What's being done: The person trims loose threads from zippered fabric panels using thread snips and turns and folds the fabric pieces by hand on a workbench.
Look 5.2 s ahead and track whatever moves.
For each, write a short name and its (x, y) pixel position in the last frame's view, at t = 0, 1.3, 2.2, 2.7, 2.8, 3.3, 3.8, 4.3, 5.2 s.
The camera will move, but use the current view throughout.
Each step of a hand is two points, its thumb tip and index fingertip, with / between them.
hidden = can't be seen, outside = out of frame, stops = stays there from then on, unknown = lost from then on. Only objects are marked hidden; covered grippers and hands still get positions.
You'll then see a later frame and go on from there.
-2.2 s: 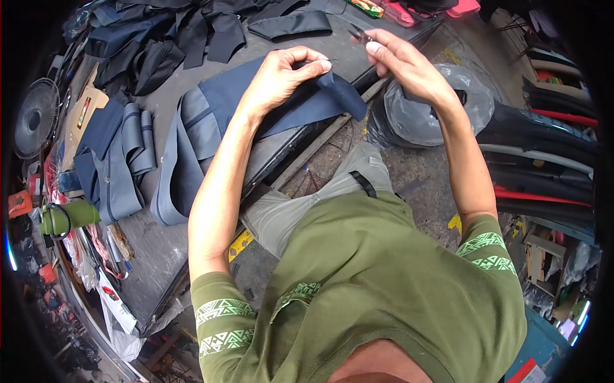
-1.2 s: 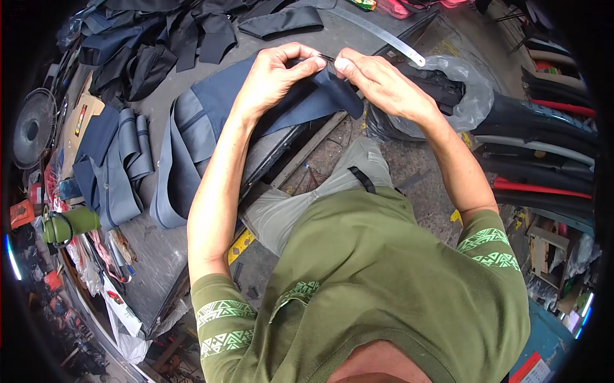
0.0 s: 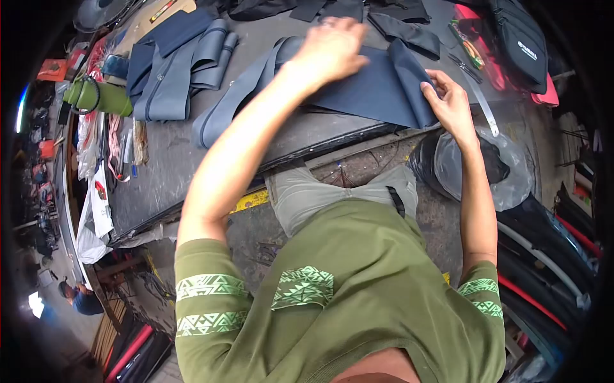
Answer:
navy and gray zippered fabric panel: (336, 88) (321, 80) (130, 46) (157, 58) (156, 57) (164, 54) stops
left hand: (364, 56)/(361, 26) (326, 52)/(317, 48) (121, 37)/(120, 28) (190, 26)/(172, 22) (184, 19)/(167, 17) (208, 30)/(190, 28) (214, 28)/(187, 29) unknown
right hand: (424, 84)/(423, 72) (314, 140)/(313, 119) (364, 89)/(368, 82) (360, 91)/(362, 86) (359, 92)/(364, 87) (420, 102)/(442, 82) (409, 127)/(447, 101) (418, 125)/(449, 103) (476, 145)/(452, 128)

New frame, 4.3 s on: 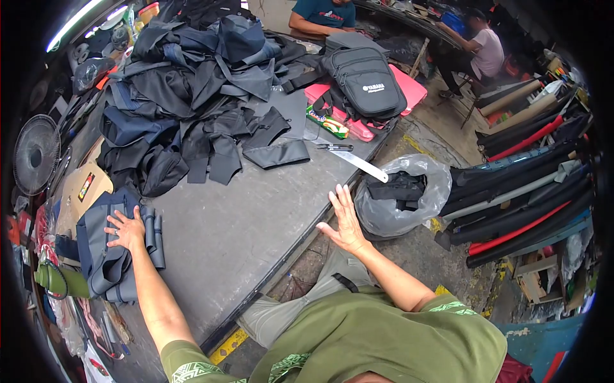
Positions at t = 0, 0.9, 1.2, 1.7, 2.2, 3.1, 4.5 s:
navy and gray zippered fabric panel: hidden hidden hidden hidden (246, 66) (247, 67) (236, 198)
right hand: (320, 224)/(331, 193) (373, 202)/(347, 204) (378, 198)/(357, 190) (339, 153)/(332, 151) (323, 159)/(327, 147) (325, 156)/(327, 151) (345, 154)/(348, 147)

